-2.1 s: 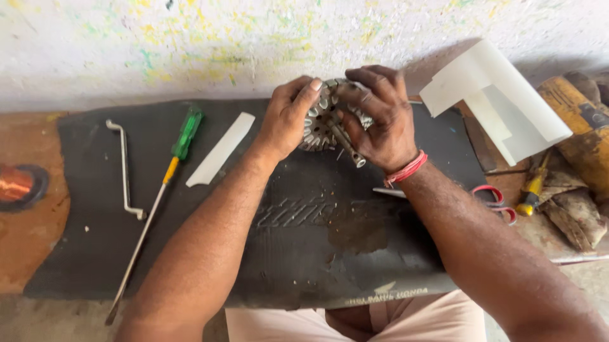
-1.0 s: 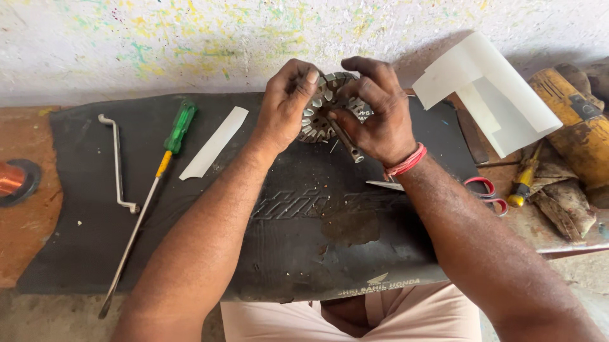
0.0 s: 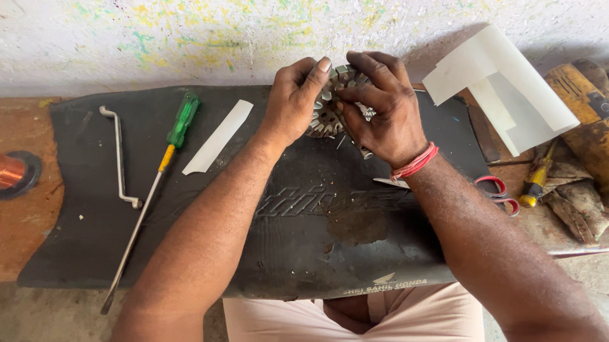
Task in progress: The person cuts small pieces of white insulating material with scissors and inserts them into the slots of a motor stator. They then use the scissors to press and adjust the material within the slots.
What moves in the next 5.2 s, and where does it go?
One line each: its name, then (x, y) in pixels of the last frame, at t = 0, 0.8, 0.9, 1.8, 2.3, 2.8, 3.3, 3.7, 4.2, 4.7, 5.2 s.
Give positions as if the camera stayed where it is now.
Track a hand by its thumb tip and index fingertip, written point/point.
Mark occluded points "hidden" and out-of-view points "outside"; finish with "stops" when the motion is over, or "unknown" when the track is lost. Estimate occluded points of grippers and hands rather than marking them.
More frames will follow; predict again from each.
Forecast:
scissors with red and black handles: (462, 191) (462, 191) (462, 191) (460, 196) (482, 193) (424, 94) (450, 61) (400, 131) (374, 140) (367, 139) (380, 151)
left hand: (326, 64)/(326, 89) (328, 69)/(332, 83) (328, 70)/(331, 88) (322, 64)/(339, 61) (325, 66)/(342, 65) (319, 64)/(336, 65) (316, 66)/(335, 68) (310, 62)/(327, 78) (311, 60)/(331, 79) (311, 60)/(330, 78) (314, 63)/(321, 79)
right hand: (344, 108)/(340, 92) (340, 102)/(347, 88) (340, 98)/(347, 89) (416, 179)/(413, 165) (450, 163)/(449, 142) (445, 50)/(439, 6) (383, 82)/(378, 84) (355, 101)/(359, 92) (343, 120)/(346, 100) (345, 118)/(344, 104) (349, 127)/(347, 117)

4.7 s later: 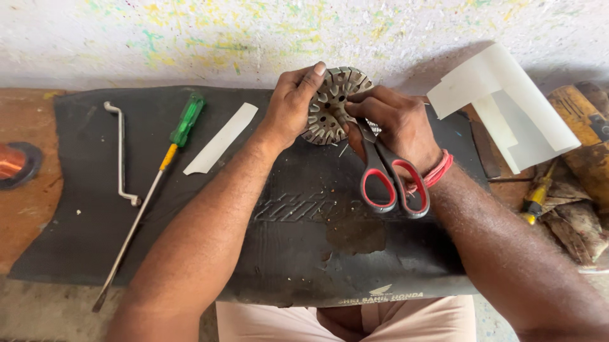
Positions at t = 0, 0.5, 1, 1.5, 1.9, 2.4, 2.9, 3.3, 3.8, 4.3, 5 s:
scissors with red and black handles: (375, 149) (387, 161) (372, 156) (369, 159) (464, 141) (415, 83) (519, 80) (408, 151) (385, 155) (380, 157) (388, 155)
left hand: (320, 66)/(338, 85) (323, 69)/(329, 85) (327, 70)/(322, 96) (328, 68)/(327, 94) (326, 78)/(337, 95) (344, 91)/(349, 80) (339, 85)/(345, 74) (330, 78)/(341, 83) (334, 79)/(343, 85) (335, 80)/(344, 90) (340, 85)/(348, 91)
right hand: (352, 126)/(351, 112) (355, 135)/(354, 126) (346, 133)/(345, 119) (352, 136)/(347, 119) (431, 104)/(405, 85) (391, 83)/(383, 92) (511, 49)/(449, 57) (360, 117)/(367, 105) (352, 126)/(356, 115) (354, 133)/(357, 119) (358, 127)/(359, 113)

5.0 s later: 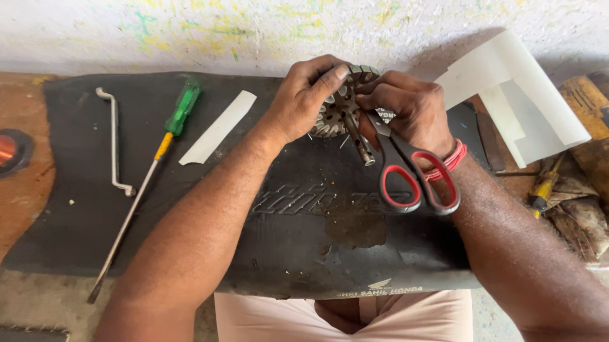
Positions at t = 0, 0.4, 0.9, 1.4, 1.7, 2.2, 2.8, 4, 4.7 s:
scissors with red and black handles: (392, 145) (387, 155) (394, 149) (429, 134) (444, 135) (396, 143) (397, 141) (390, 142) (394, 148)
left hand: (343, 73)/(352, 80) (341, 73)/(350, 75) (339, 72)/(349, 73) (331, 76)/(326, 73) (329, 63)/(321, 67) (334, 67)/(324, 73) stops
right hand: (362, 117)/(362, 102) (360, 123)/(361, 109) (365, 120)/(366, 110) (383, 95)/(390, 97) (385, 93)/(391, 100) (359, 106)/(365, 98) (364, 115)/(368, 106) (357, 108)/(360, 103) (358, 112)/(364, 105)

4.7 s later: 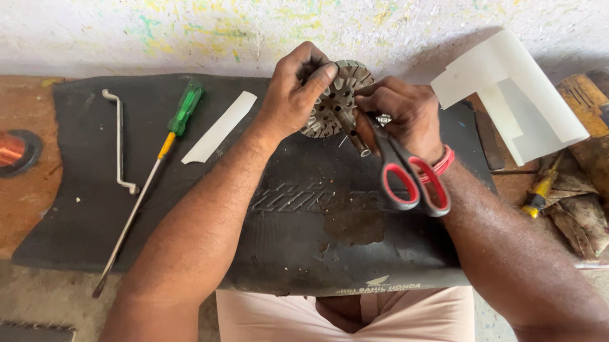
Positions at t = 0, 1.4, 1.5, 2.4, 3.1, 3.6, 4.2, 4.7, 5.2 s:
scissors with red and black handles: (391, 148) (455, 118) (442, 133) (390, 136) (390, 143) (477, 143) (352, 107) (341, 102) (483, 70)
left hand: (334, 70)/(324, 76) (332, 59)/(328, 66) (332, 64)/(329, 69) (336, 70)/(343, 58) (336, 67)/(343, 58) (326, 64)/(335, 55) (332, 70)/(341, 61) stops
right hand: (356, 112)/(362, 105) (389, 93)/(399, 100) (381, 97)/(391, 101) (355, 102)/(364, 100) (356, 99)/(361, 96) (419, 89)/(410, 76) (350, 99)/(355, 81) (342, 91)/(353, 85) (446, 40)/(408, 47)

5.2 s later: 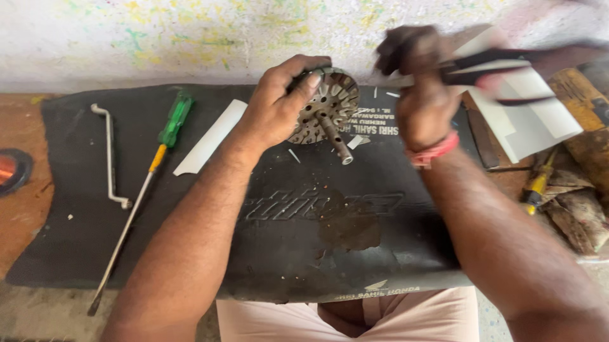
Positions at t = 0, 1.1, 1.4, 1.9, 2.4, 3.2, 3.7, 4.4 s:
scissors with red and black handles: (466, 70) (411, 126) (404, 120) (382, 140) (407, 127) (371, 149) (407, 150) (331, 114)
left hand: (318, 78)/(329, 67) (313, 73)/(323, 65) (315, 75)/(326, 66) (319, 77)/(329, 68) (314, 77)/(323, 73) (319, 75)/(330, 75) (321, 77)/(333, 74) (320, 81)/(333, 79)
right hand: (426, 42)/(391, 51) (349, 103)/(363, 101) (345, 104)/(352, 101) (341, 110)/(346, 104) (357, 102)/(362, 103) (338, 110)/(346, 105) (379, 82)/(377, 96) (344, 108)/(339, 92)

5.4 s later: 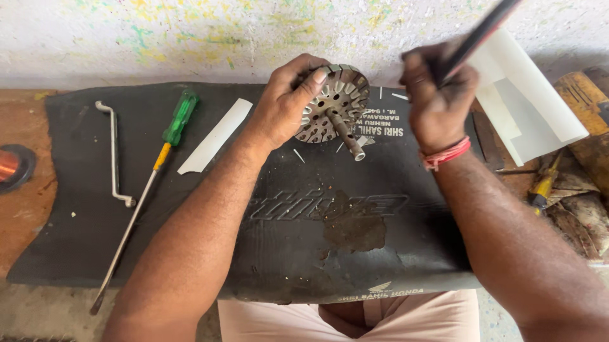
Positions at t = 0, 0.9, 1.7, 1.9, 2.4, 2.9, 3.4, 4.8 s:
scissors with red and black handles: (460, 54) (483, 71) (404, 140) (387, 147) (381, 144) (389, 140) (382, 148) (387, 143)
right hand: (413, 54)/(407, 66) (457, 48)/(415, 59) (350, 111)/(350, 106) (350, 120)/(347, 106) (339, 115)/(345, 101) (343, 101)/(349, 97) (349, 115)/(348, 99) (348, 107)/(348, 96)

